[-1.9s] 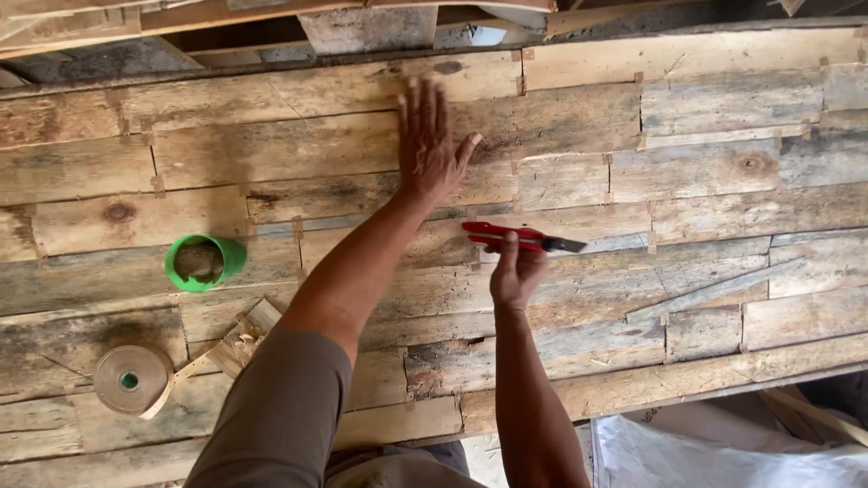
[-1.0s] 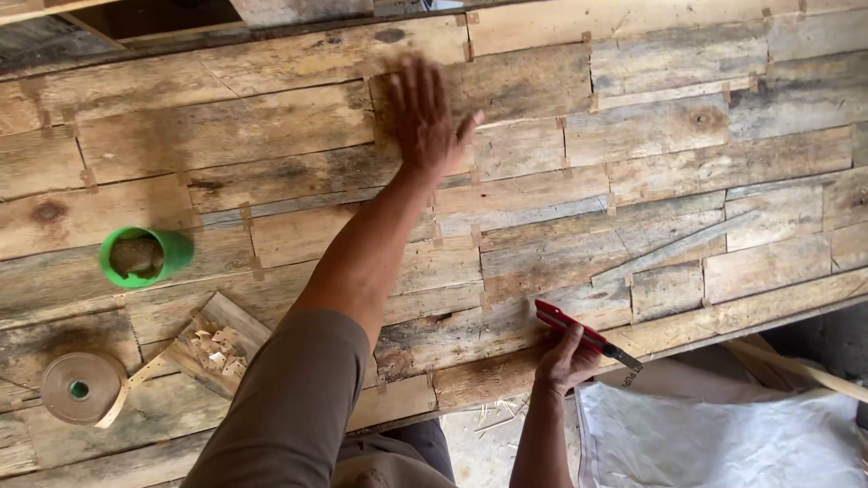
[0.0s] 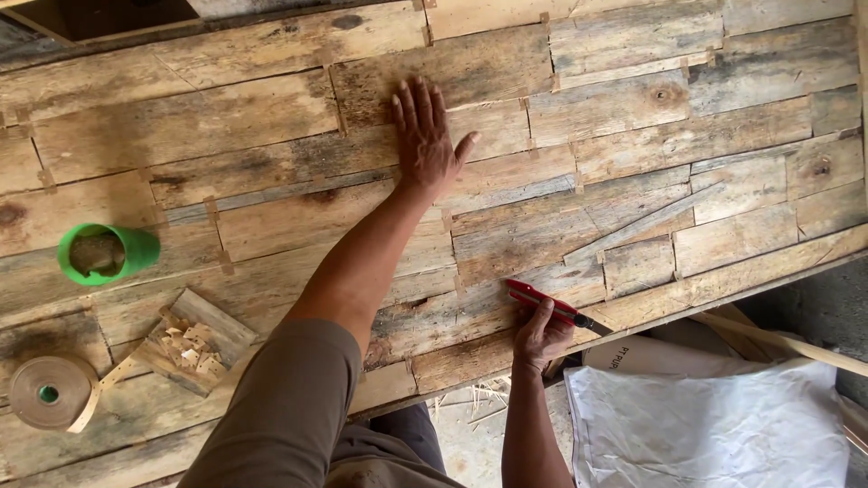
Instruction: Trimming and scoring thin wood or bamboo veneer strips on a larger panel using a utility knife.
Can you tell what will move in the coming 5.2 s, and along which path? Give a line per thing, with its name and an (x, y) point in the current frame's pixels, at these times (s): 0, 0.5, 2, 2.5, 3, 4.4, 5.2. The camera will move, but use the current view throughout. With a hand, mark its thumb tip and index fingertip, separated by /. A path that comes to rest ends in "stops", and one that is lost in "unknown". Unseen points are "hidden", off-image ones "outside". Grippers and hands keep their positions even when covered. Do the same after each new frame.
red utility knife: (556, 308) (559, 304) (562, 299) (566, 300) (567, 300) (582, 362) (555, 392)
left hand: (488, 148)/(455, 89) (425, 159)/(372, 117) (401, 168)/(354, 120) (348, 168)/(285, 134) (446, 258)/(415, 199) (428, 263)/(376, 231) (482, 316)/(460, 254)
right hand: (550, 301)/(548, 301) (550, 296)/(543, 295) (554, 292)/(553, 292) (558, 294)/(555, 294) (561, 294)/(560, 292) (578, 354)/(569, 344) (549, 390)/(547, 383)

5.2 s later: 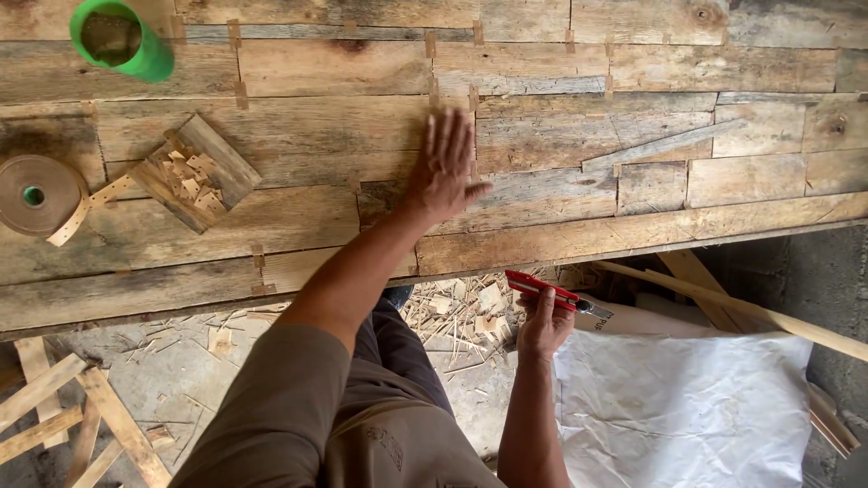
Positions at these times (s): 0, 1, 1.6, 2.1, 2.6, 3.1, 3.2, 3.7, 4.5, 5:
red utility knife: (557, 294) (561, 295) (564, 300) (545, 285) (570, 283) (570, 291) (568, 290) (565, 284) (572, 292) (578, 301)
left hand: (500, 198)/(487, 131) (464, 264)/(441, 201) (494, 306)/(477, 246) (473, 327)/(461, 267) (506, 315)/(503, 251) (456, 299)/(421, 242) (442, 279)/(395, 233) (476, 306)/(451, 251) (427, 231)/(380, 184) (426, 208)/(388, 159)
right hand: (552, 290)/(550, 287) (557, 291)/(555, 288) (564, 296)/(558, 290) (543, 279)/(537, 275) (562, 280)/(555, 271) (561, 285)/(554, 278) (559, 284)/(552, 277) (556, 279)/(549, 274) (563, 286)/(556, 281) (569, 295)/(562, 289)

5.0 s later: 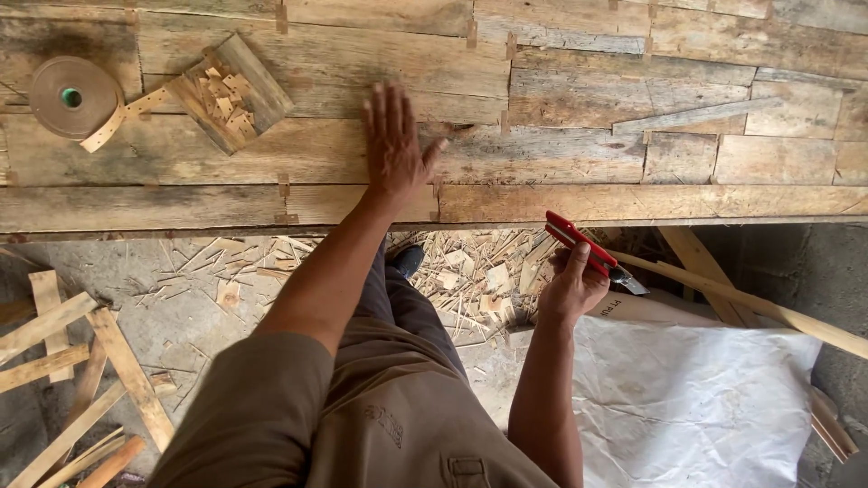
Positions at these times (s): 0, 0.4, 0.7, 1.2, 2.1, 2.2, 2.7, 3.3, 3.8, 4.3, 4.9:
red utility knife: (594, 252) (597, 253) (605, 260) (628, 269) (632, 290) (642, 287) (637, 151) (652, 140) (675, 64) (465, 214) (401, 244)
thin gray metal ruler strip: (696, 115) (696, 115) (696, 115) (696, 115) (696, 115) (696, 115) (696, 115) (737, 143) (764, 71) (720, 48) (720, 48)
left hand: (448, 149)/(414, 94) (474, 168)/(438, 113) (507, 218)/(478, 161) (555, 264)/(561, 209) (560, 262)/(574, 211) (543, 227)/(533, 175) (548, 276)/(551, 217) (564, 209)/(532, 155) (547, 209)/(498, 179) (458, 210)/(470, 199) (393, 239)/(403, 229)
right hand: (586, 244)/(579, 241) (588, 246)/(580, 244) (598, 253)/(589, 248) (622, 263)/(614, 258) (633, 276)/(640, 269) (634, 264)/(636, 261) (648, 153)/(649, 135) (668, 140)/(660, 135) (670, 72)/(680, 55) (508, 219)/(494, 198) (549, 241)/(534, 213)

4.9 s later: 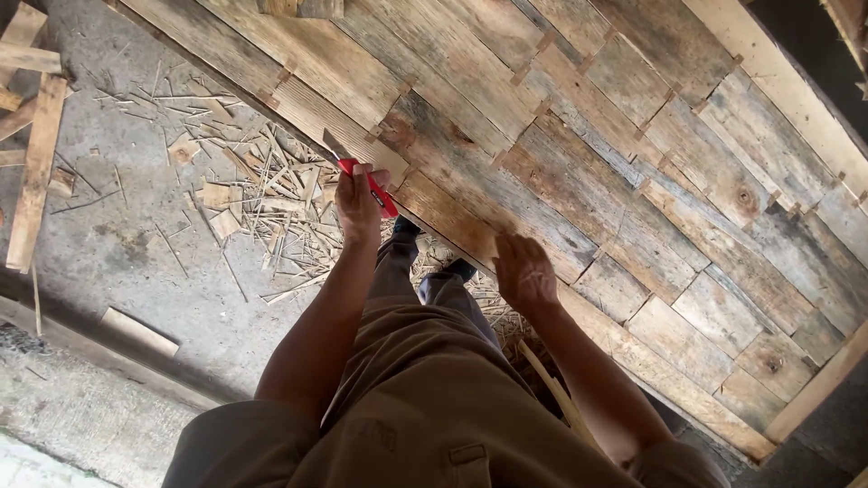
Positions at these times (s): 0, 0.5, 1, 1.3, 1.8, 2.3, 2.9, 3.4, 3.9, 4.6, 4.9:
red utility knife: (361, 175) (384, 162) (390, 156) (393, 160) (393, 158) (393, 161) (393, 165) (395, 162) (449, 171) (597, 276) (675, 314)
left hand: (356, 164)/(371, 165) (382, 152)/(393, 164) (389, 148)/(399, 160) (393, 153)/(402, 163) (392, 151)/(399, 158) (393, 149)/(401, 156) (391, 153)/(399, 161) (395, 151)/(403, 162) (453, 168)/(457, 178) (572, 274)/(570, 268) (584, 323)/(604, 295)
right hand: (483, 256)/(486, 227) (469, 251)/(488, 213) (477, 211)/(514, 184) (482, 201)/(530, 174) (485, 239)/(526, 215) (540, 279)/(582, 284) (624, 292)/(620, 295) (675, 299)/(669, 297) (598, 319)/(633, 337) (583, 285)/(586, 281) (646, 316)/(653, 328)

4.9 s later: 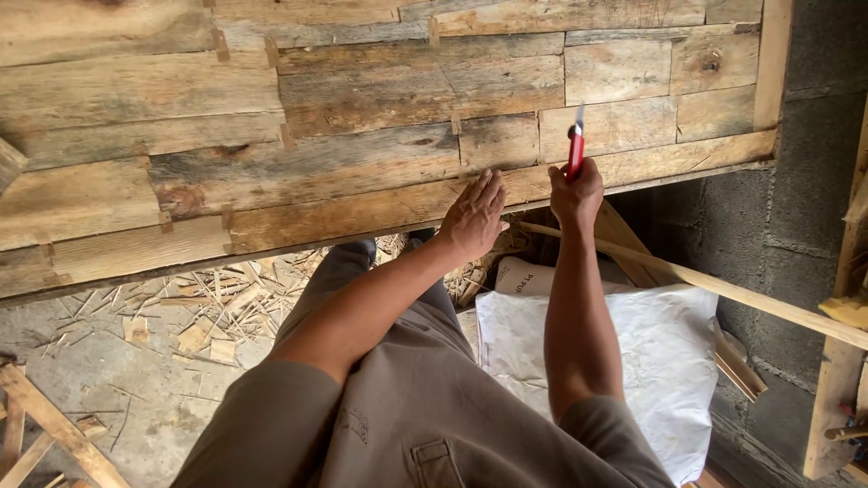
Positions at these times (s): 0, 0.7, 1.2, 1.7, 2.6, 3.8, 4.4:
red utility knife: (575, 146) (561, 123) (522, 122) (591, 95) (611, 110) stops
left hand: (503, 223)/(502, 183) (510, 221)/(500, 175) (510, 222)/(499, 175) (501, 228)/(497, 180) (148, 193)/(162, 191) (22, 169)/(18, 165) outside
right hand: (553, 169)/(566, 175) (544, 145)/(558, 149) (530, 130)/(538, 141) (586, 122)/(604, 112) (542, 136)/(549, 140) (37, 141)/(31, 139) (15, 136)/(35, 143)

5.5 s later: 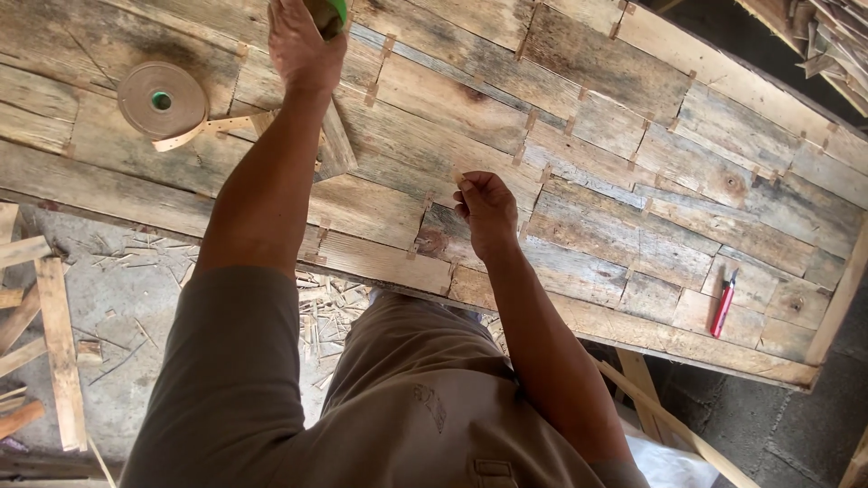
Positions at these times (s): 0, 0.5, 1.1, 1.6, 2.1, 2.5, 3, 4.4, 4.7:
green cup with sponge: (325, 14) (426, 142) (432, 156) (431, 155) (421, 159) stops
small piece of brown paper tape: (462, 180) (464, 156) (434, 154) (434, 154) (434, 155) (429, 155) hidden (533, 233) (639, 298)
left hand: (339, 32)/outside (441, 148)/(410, 88) (432, 155)/(403, 126) (434, 148)/(401, 132) (422, 146)/(400, 124) (420, 152)/(410, 131) (417, 141)/(406, 121) (519, 241)/(504, 214) (590, 320)/(589, 305)
right hand: (463, 181)/(464, 180) (464, 158)/(466, 154) (447, 156)/(464, 145) (444, 161)/(463, 151) (448, 157)/(464, 149) (446, 155)/(457, 142) (444, 172)/(434, 140) (543, 240)/(542, 240) (645, 304)/(644, 302)

